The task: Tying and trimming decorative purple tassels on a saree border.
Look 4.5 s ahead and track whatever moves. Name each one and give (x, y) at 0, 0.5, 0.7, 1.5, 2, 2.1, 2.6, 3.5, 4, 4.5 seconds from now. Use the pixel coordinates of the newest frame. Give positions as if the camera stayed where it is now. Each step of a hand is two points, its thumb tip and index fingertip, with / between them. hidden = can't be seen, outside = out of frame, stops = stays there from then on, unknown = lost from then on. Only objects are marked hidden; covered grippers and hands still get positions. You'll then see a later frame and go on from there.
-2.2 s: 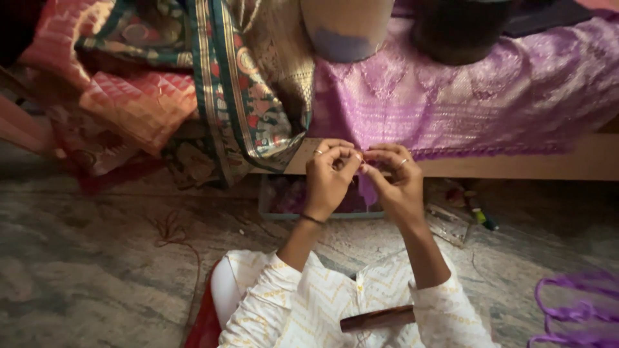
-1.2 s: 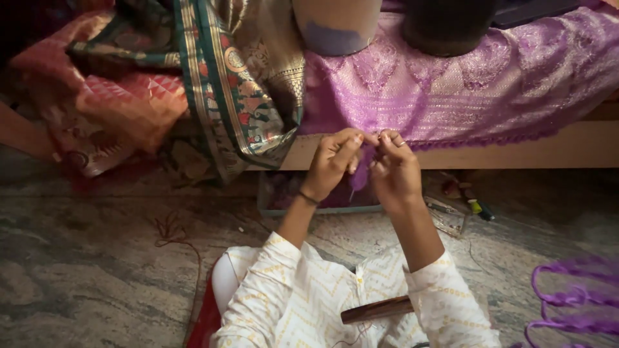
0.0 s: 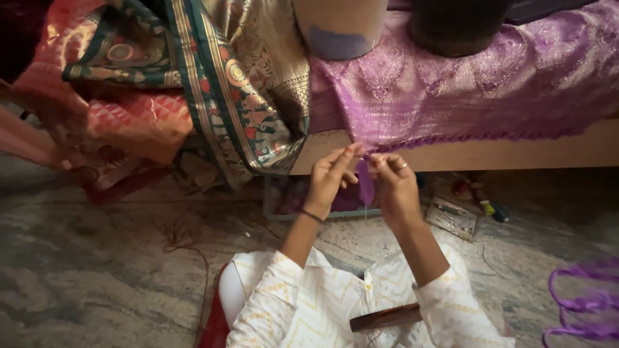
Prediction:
black-handled scissors: hidden hidden outside (425, 318) (398, 235) (396, 234) (397, 233) (397, 233) (411, 241) (418, 229)
short purple thread tuft: (366, 183) (356, 188) (352, 190) (350, 196) (350, 194) (350, 194) (350, 193) (347, 193) (346, 184) (344, 185)
purple saree with tassels: (450, 87) (434, 102) (442, 105) (425, 122) (422, 120) (423, 121) (421, 122) (422, 115) stops
left hand: (348, 152)/(359, 149) (352, 171)/(340, 171) (346, 171)/(341, 173) (332, 168)/(334, 169) (331, 169)/(332, 170) (331, 170)/(331, 171) (333, 171)/(333, 172) (331, 173)/(331, 174) (338, 165)/(340, 161) (345, 163)/(350, 165)
right hand: (379, 163)/(380, 161) outside outside outside (414, 268)/(419, 280) (412, 266)/(417, 277) (407, 266)/(418, 275) (404, 263)/(415, 275) (421, 266)/(432, 282) (428, 261)/(441, 273)

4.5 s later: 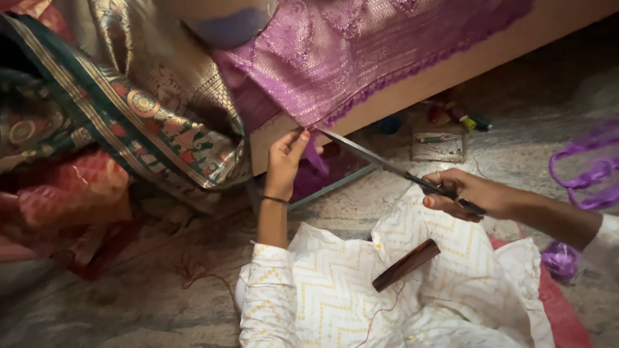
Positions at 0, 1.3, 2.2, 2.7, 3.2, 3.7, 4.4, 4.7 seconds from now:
black-handled scissors: (401, 173) (356, 150) (357, 154) (362, 156) (440, 276) (441, 285) stops
short purple thread tuft: (315, 159) (309, 178) (312, 175) (312, 177) (303, 176) (339, 175) hidden hidden
purple saree with tassels: (366, 48) (350, 57) (353, 56) (361, 56) stops
left hand: (306, 136)/(314, 136) (302, 156)/(312, 155) (304, 157)/(315, 155) (305, 153)/(313, 153) (292, 153)/(302, 153) (316, 155)/(326, 153) (316, 164)/(318, 166) (311, 154)/(316, 163)
right hand: (424, 200)/(442, 205) (385, 192)/(392, 148) (384, 194)/(408, 165) (387, 198)/(411, 168) (466, 303)/(464, 279) (359, 204)/(355, 191) (487, 206)/(486, 208) (473, 206)/(472, 204)

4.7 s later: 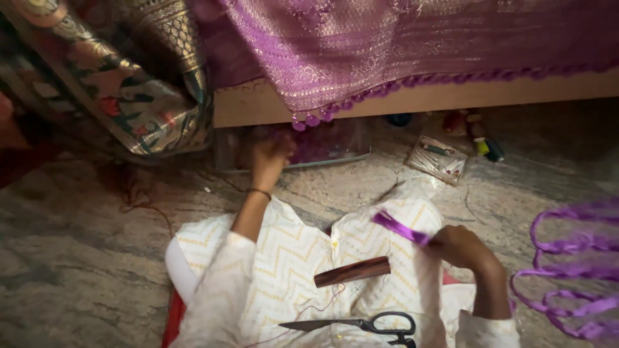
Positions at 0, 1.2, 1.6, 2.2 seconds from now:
purple saree with tassels: (392, 43) (406, 31) (404, 27) (427, 18)
left hand: (286, 138)/(289, 148) (301, 114)/(302, 109) (299, 107)/(299, 105) (297, 92)/(306, 86)
right hand: (430, 250)/(431, 246) (419, 213)/(440, 205) (464, 93)/(447, 79) (554, 63)/(540, 68)

